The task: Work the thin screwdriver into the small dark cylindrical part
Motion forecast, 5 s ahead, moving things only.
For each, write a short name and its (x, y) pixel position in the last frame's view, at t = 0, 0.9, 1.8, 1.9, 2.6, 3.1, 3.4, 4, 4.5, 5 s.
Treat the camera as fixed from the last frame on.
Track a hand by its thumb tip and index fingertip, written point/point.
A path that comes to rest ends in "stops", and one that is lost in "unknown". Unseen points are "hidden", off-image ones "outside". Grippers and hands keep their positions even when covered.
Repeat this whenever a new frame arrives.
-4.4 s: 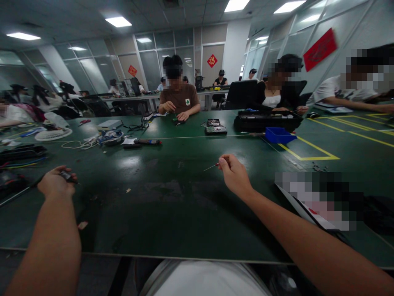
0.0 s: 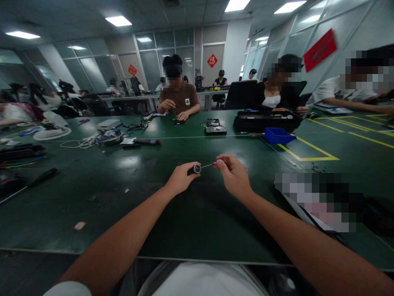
small dark cylindrical body: (193, 170) (195, 172) (194, 170) (193, 169) (193, 171) (193, 171) (193, 171) (193, 171) (194, 172) (185, 161)
left hand: (199, 175)/(201, 165) (200, 177)/(202, 167) (199, 174)/(201, 164) (198, 174)/(201, 164) (198, 175)/(201, 164) (199, 175)/(201, 164) (199, 176)/(201, 165) (199, 177)/(201, 167) (199, 177)/(200, 166) (191, 161)/(190, 156)

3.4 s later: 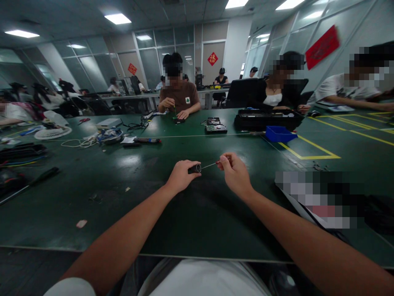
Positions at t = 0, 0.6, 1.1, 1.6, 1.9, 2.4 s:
small dark cylindrical body: (193, 169) (194, 170) (195, 170) (186, 160) (191, 157) (199, 167)
left hand: (200, 174)/(201, 164) (200, 176)/(202, 165) (199, 176)/(201, 165) (192, 160)/(191, 155) (200, 155)/(196, 159) (205, 171)/(204, 170)

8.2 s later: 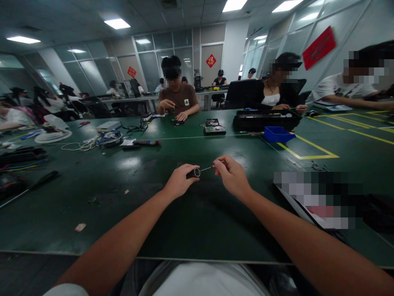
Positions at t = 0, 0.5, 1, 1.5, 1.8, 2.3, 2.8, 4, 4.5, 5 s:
small round metal-rimmed end cap: (197, 173) (196, 172) (198, 171) (196, 172) (196, 171) (196, 172) (196, 172) (196, 174) (200, 186) (199, 187)
left hand: (198, 179)/(201, 168) (197, 178)/(200, 167) (198, 177)/(202, 166) (196, 177)/(201, 166) (195, 177)/(200, 165) (196, 178)/(200, 166) (196, 179)/(200, 167) (196, 179)/(200, 168) (195, 176)/(197, 164) (200, 184)/(200, 180)
right hand: (215, 160)/(213, 166) (217, 160)/(211, 162) (222, 153)/(220, 160) (216, 157)/(215, 162) (215, 159)/(213, 162) (221, 157)/(218, 160) (220, 158)/(217, 162) (215, 162)/(213, 164) stops

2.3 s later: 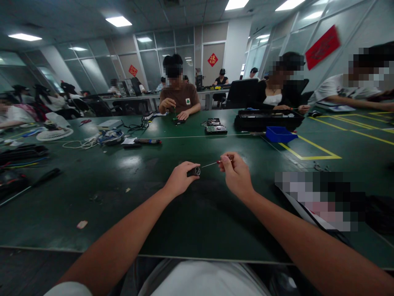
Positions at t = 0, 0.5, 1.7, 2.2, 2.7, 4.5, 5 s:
small dark cylindrical body: (193, 172) (193, 172) (193, 173) (192, 170) (193, 179) (69, 171) (112, 171)
small round metal-rimmed end cap: (198, 171) (197, 171) (198, 173) (201, 185) (200, 186) hidden hidden
left hand: (197, 177)/(201, 166) (197, 178)/(201, 166) (197, 178)/(201, 167) (197, 175)/(199, 164) (201, 183)/(201, 179) (70, 169)/(69, 167) unknown
right hand: (223, 156)/(220, 160) (222, 158)/(219, 161) (217, 161)/(215, 163) (219, 159)/(217, 162) (219, 160)/(217, 162) (215, 162)/(214, 165) (215, 162)/(213, 164)

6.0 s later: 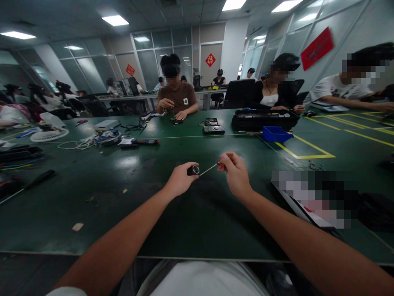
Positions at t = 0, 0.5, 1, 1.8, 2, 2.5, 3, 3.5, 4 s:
small round metal-rimmed end cap: (196, 169) (195, 170) (195, 171) (194, 170) (195, 171) (195, 171) (196, 172) (196, 173) (197, 190)
right hand: (221, 155)/(219, 159) (216, 158)/(216, 160) (214, 160)/(214, 163) (215, 159)/(214, 157) (219, 155)/(216, 160) (213, 159)/(212, 162) (219, 157)/(216, 159) stops

